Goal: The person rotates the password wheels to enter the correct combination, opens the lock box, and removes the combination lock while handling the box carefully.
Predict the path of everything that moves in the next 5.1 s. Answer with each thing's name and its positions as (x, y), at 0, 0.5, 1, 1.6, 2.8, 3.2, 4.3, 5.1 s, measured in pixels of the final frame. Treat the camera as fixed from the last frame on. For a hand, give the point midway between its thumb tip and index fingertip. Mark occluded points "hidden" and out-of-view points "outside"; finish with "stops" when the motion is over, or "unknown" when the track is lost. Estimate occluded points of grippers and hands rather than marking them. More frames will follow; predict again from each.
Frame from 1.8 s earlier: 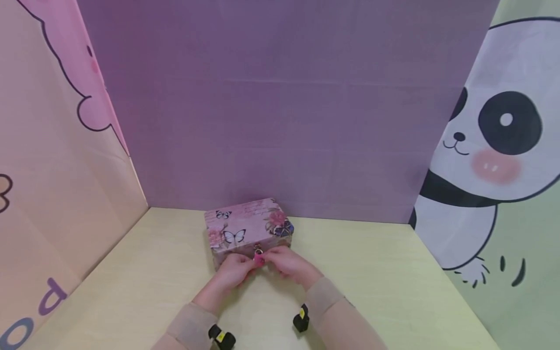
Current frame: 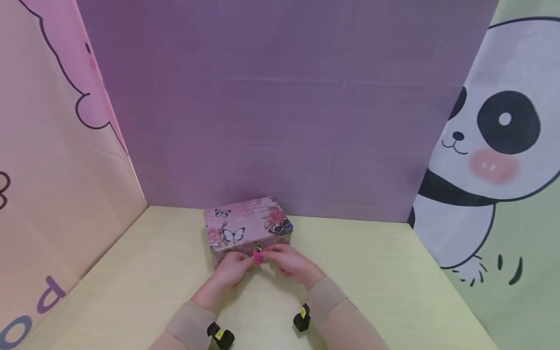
right hand: (262, 254) (258, 258) (256, 261) (255, 261) (267, 253) (274, 250) (258, 258) (256, 260)

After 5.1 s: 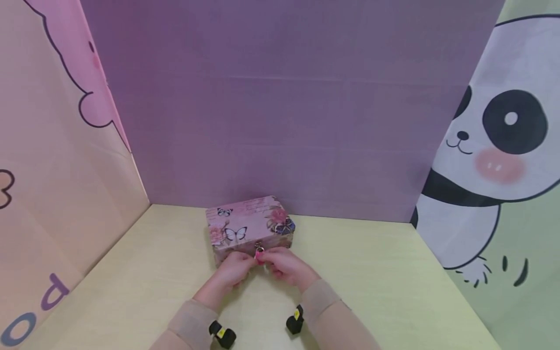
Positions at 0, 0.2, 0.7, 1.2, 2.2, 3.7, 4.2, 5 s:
right hand: (258, 259) (258, 260) (258, 260) (259, 259) (273, 247) (260, 255) stops

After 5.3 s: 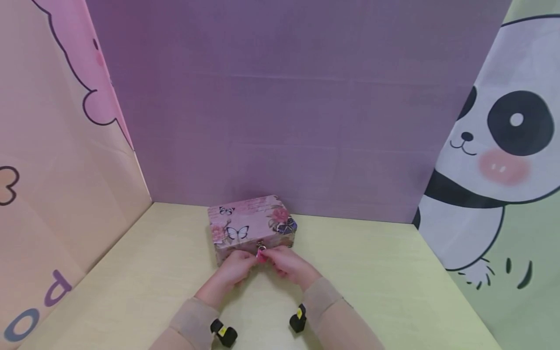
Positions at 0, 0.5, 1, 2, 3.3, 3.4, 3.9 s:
right hand: (262, 256) (267, 253) (278, 250) (268, 256) (263, 259) stops

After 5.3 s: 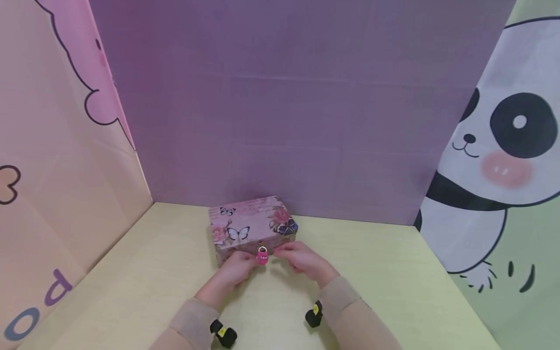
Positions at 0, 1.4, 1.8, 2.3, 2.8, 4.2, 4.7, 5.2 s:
right hand: (275, 252) (264, 261) (264, 261) (265, 260) (264, 260) (274, 252) (264, 258) (263, 260)

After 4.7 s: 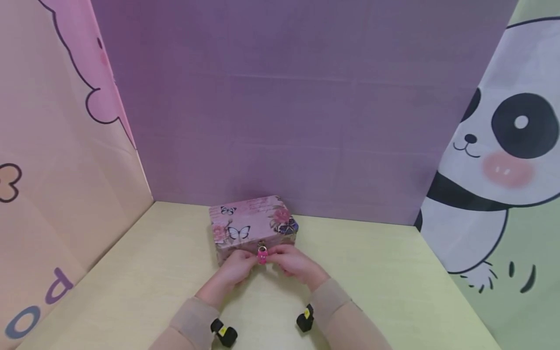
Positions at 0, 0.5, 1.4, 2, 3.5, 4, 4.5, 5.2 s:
right hand: (265, 258) (263, 260) (262, 259) (262, 259) (274, 249) (268, 255) (263, 260) (263, 260)

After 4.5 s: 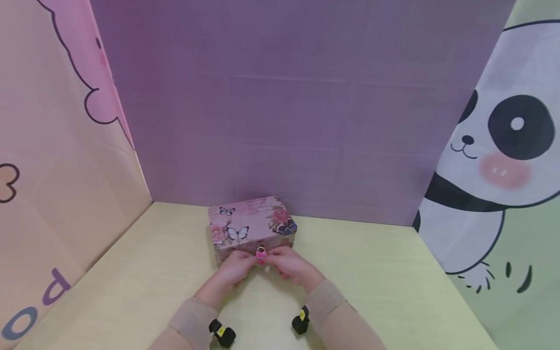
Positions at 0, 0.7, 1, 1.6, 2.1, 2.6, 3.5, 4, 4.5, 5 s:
right hand: (262, 261) (262, 261) (263, 261) (265, 261) (265, 261) (264, 261) (269, 253) (277, 249) (267, 256) (261, 260)

